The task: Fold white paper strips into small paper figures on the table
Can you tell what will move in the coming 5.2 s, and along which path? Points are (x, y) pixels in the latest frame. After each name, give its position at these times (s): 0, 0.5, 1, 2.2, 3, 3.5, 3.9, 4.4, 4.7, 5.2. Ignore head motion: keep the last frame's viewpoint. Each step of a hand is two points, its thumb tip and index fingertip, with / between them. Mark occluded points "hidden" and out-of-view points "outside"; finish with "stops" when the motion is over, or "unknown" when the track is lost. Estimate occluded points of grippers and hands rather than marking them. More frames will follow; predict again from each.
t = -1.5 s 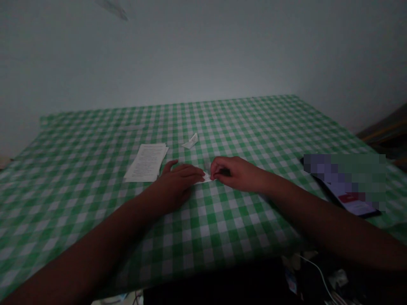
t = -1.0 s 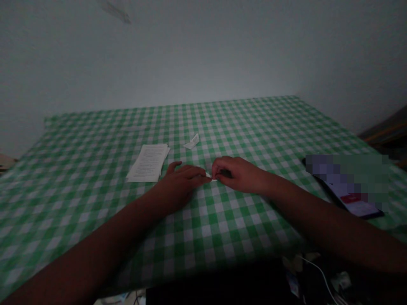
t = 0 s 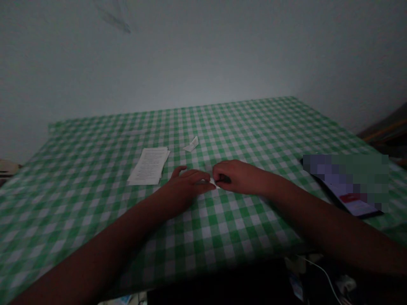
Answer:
small folded white paper: (212, 181) (213, 181) (213, 181) (212, 180) (210, 183) (209, 183) (209, 182) (210, 174) (203, 175) (202, 177)
left hand: (192, 190)/(213, 188) (190, 189)/(213, 188) (192, 189)/(213, 189) (187, 190)/(213, 189) (197, 192)/(214, 186) (203, 189)/(211, 181) (203, 188)/(209, 180) (201, 185)/(211, 175) (200, 183)/(206, 171) (200, 182)/(204, 172)
right hand: (219, 184)/(218, 184) (217, 184)/(218, 185) (218, 185)/(218, 184) (216, 182)/(218, 184) (213, 177)/(213, 180) (214, 178)/(213, 180) (215, 172)/(214, 177) (213, 169)/(211, 171) (210, 178)/(207, 169) (209, 181)/(205, 166)

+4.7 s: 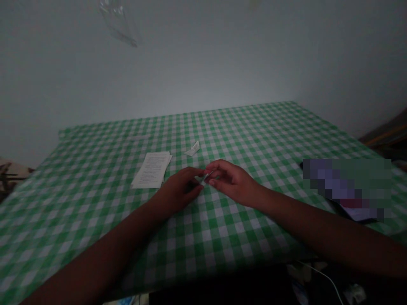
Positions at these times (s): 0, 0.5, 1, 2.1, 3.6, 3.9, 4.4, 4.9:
small folded white paper: (204, 179) (202, 181) (204, 182) (208, 189) stops
left hand: (201, 186)/(207, 175) (201, 186)/(205, 176) (202, 187)/(204, 178) (208, 193)/(205, 184) (206, 192)/(204, 184) (206, 193)/(204, 185) (204, 191)/(203, 181) (202, 189)/(204, 179)
right hand: (210, 182)/(208, 173) (209, 185)/(206, 170) (209, 185)/(205, 173) (209, 187)/(201, 177) stops

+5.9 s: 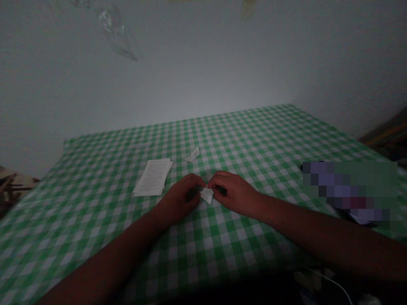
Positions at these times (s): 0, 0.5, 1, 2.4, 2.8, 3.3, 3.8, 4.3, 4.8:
left hand: (197, 196)/(207, 188) (195, 199)/(210, 195) (195, 200)/(209, 200) (205, 198)/(209, 199) (204, 198)/(208, 199) (202, 199)/(209, 195) (201, 200)/(211, 199) stops
right hand: (214, 190)/(208, 191) (216, 193)/(209, 199) (213, 200)/(208, 203) (209, 201)/(208, 200) (208, 205)/(206, 199) (214, 200)/(209, 198) (219, 197)/(211, 203) (218, 199)/(210, 201) (208, 196)/(209, 197)

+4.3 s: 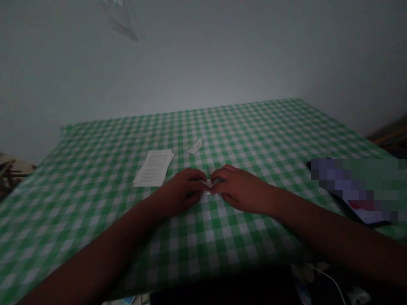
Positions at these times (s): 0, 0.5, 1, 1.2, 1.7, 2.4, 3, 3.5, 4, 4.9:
left hand: (201, 193)/(210, 193) (200, 193)/(209, 192) (194, 198)/(210, 192) (198, 191)/(210, 192) (197, 195)/(210, 193) (194, 188)/(210, 191) (198, 196)/(208, 192) (192, 189)/(208, 191) (197, 199)/(209, 191) (208, 196)/(210, 193)
right hand: (220, 192)/(212, 194) (209, 189)/(210, 190) (210, 190)/(210, 189) (210, 190)/(210, 189) (210, 190)/(210, 189) (210, 191)/(210, 188) (210, 191)/(210, 189) (210, 191)/(210, 189) (211, 188)/(210, 187) (217, 186)/(216, 183)

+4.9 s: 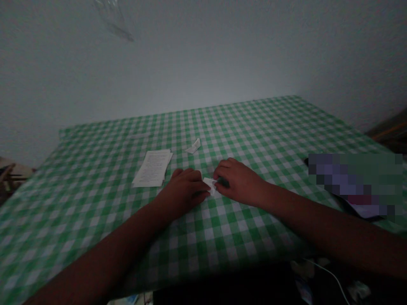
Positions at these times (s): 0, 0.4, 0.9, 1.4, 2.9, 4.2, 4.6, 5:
left hand: (207, 195)/(209, 192) (206, 195)/(209, 194) (206, 195)/(209, 192) (207, 195)/(210, 192) (205, 192)/(210, 189) (203, 192)/(210, 189) (201, 192)/(210, 191) (197, 199)/(211, 191)
right hand: (216, 185)/(215, 182) (214, 191)/(217, 187) (216, 188)/(221, 186) (216, 181)/(223, 180) (213, 185)/(218, 181) (214, 184)/(219, 182) (215, 185)/(220, 183) (217, 179)/(219, 179)

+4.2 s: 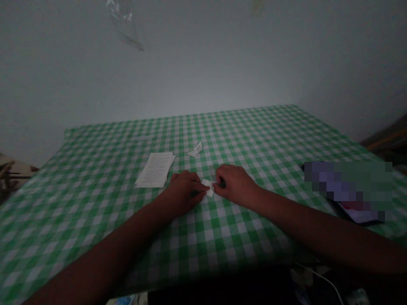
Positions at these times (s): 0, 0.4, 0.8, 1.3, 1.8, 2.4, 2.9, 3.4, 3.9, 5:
left hand: (204, 194)/(210, 191) (202, 194)/(210, 193) (198, 200)/(211, 193) (202, 198)/(209, 194) (203, 193)/(205, 192) (203, 187)/(204, 186) stops
right hand: (215, 186)/(220, 184) (215, 187)/(220, 185) (218, 181)/(219, 181) (211, 201)/(209, 194) (209, 186)/(212, 190) (212, 185)/(211, 187) (209, 187)/(209, 186) (210, 187)/(210, 187) (209, 186)/(212, 182) (210, 181)/(210, 184)

